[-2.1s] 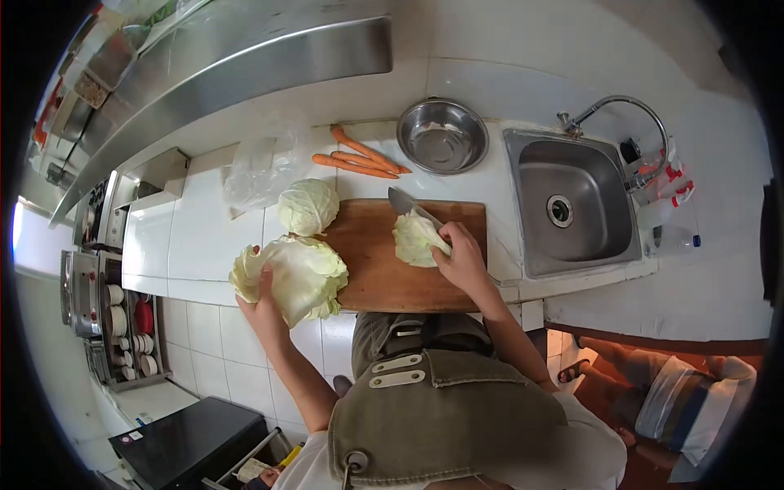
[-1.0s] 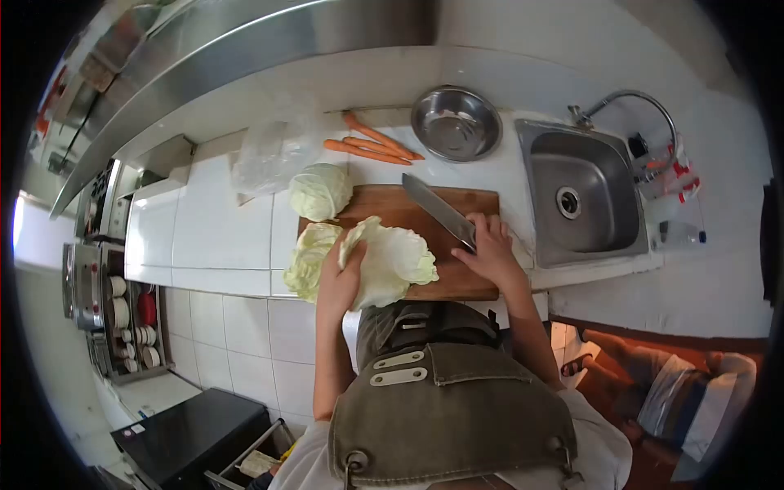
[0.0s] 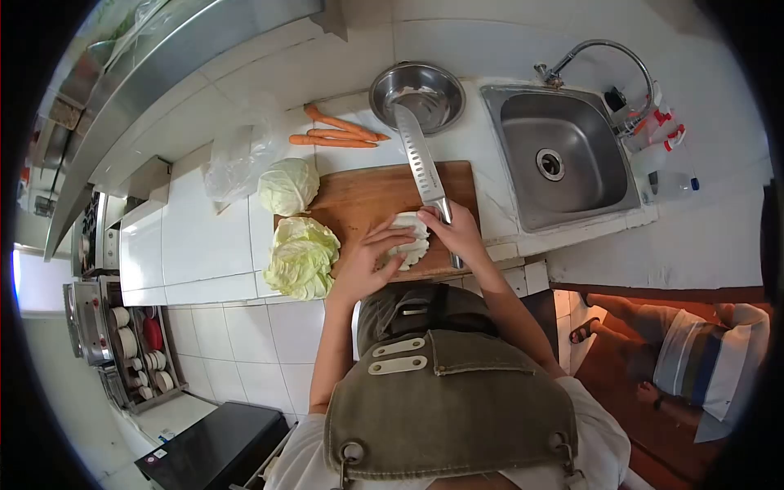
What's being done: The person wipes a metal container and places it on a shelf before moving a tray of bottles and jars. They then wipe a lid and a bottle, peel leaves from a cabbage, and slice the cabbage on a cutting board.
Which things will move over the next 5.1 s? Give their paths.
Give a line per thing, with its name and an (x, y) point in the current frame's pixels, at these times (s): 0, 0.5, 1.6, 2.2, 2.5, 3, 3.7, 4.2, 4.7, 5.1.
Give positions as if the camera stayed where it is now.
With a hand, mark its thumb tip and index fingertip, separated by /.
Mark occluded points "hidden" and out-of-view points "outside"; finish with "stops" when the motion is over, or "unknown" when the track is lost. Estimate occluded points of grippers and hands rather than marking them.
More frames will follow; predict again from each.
kitchen knife: (425, 171) (442, 164) (454, 204) (461, 220) (449, 220) (434, 202) (448, 203) (460, 211) (466, 217) (468, 199)
large cabbage leaf: (405, 240) (402, 243) (425, 235) (421, 243) stops
left hand: (401, 263)/(411, 241) (412, 225)/(409, 208) (427, 231)/(426, 214) (418, 233)/(429, 217) (424, 229)/(427, 215) (421, 228)/(426, 212) (424, 227)/(425, 213) stops
right hand: (420, 214)/(429, 211) (420, 217)/(433, 198) (464, 257)/(473, 257) (457, 278)/(467, 278) (450, 275)/(459, 277) (446, 261)/(456, 262) (448, 257)/(457, 259) (449, 276)/(458, 276) (452, 278)/(460, 277) (447, 255)/(454, 253)

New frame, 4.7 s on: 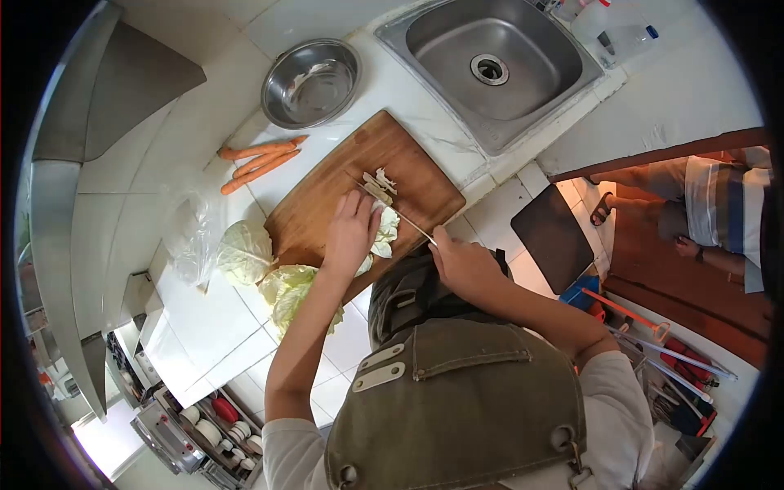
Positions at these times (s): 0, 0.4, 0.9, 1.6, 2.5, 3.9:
kitchen knife: (394, 211) (381, 194) (387, 204) (387, 201) (399, 214) (378, 181)
large cabbage leaf: (383, 233) (382, 226) (379, 229) (379, 230) (382, 226) (371, 213)
left hand: (377, 212)/(373, 200) (377, 211)/(371, 202) (375, 211)/(372, 204) (372, 211)/(369, 202) (393, 271)/(375, 210) (380, 262)/(365, 196)
right hand: (434, 250)/(443, 244) (418, 227)/(425, 221) (429, 243)/(437, 237) (424, 234)/(432, 227) (426, 253)/(438, 247) (406, 223)/(417, 222)

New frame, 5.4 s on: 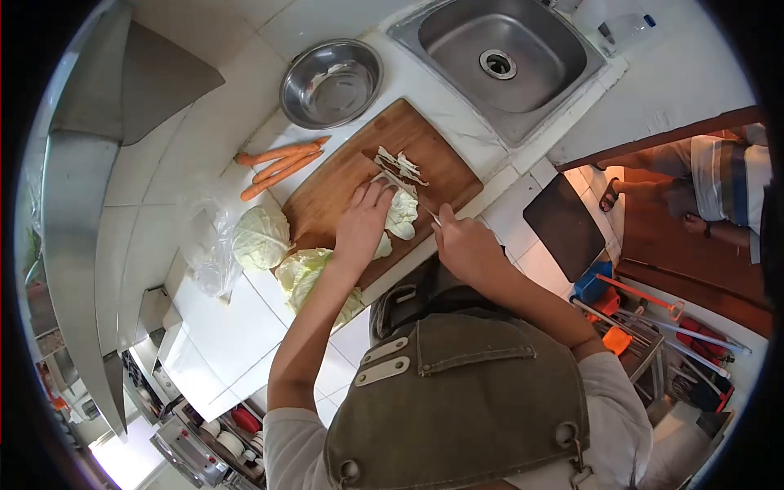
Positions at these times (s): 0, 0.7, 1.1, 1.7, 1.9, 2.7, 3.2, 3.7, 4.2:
kitchen knife: (402, 187) (396, 185) (399, 194) (400, 176) (407, 177) (420, 199) (417, 210) (418, 208) (432, 208)
left hand: (382, 212)/(391, 190) (385, 209)/(390, 192) (387, 207)/(388, 193) (384, 205)/(371, 182) (386, 206)/(364, 181) (409, 222)/(402, 211) (401, 225)/(400, 216) (398, 227)/(398, 217) (396, 224)/(399, 210)
right hand: (435, 226)/(448, 222) (426, 218)/(438, 213) (434, 236)/(445, 234) (428, 215)/(442, 213) (436, 219)/(450, 217) (440, 233)/(451, 228) (436, 243)/(448, 234) (442, 245)/(454, 237) (456, 241)/(469, 236)

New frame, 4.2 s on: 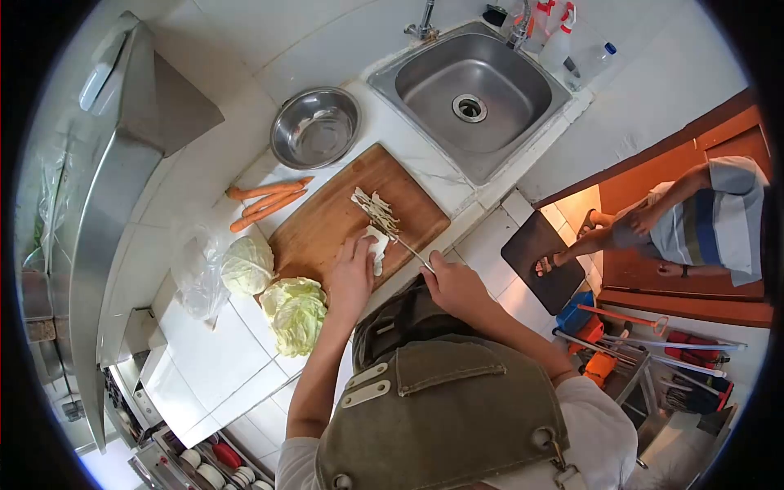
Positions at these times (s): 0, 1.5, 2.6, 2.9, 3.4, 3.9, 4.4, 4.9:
kitchen knife: (402, 241) (390, 245) (392, 246) (392, 246) (388, 242) (372, 228) (386, 238) (382, 239)
right hand: (424, 271)/(436, 266) (423, 275)/(432, 268) (422, 274)/(434, 270) (422, 275)/(431, 268) (418, 270)/(427, 264) (400, 254)/(411, 250) (417, 269)/(426, 263) (411, 265)/(421, 259)

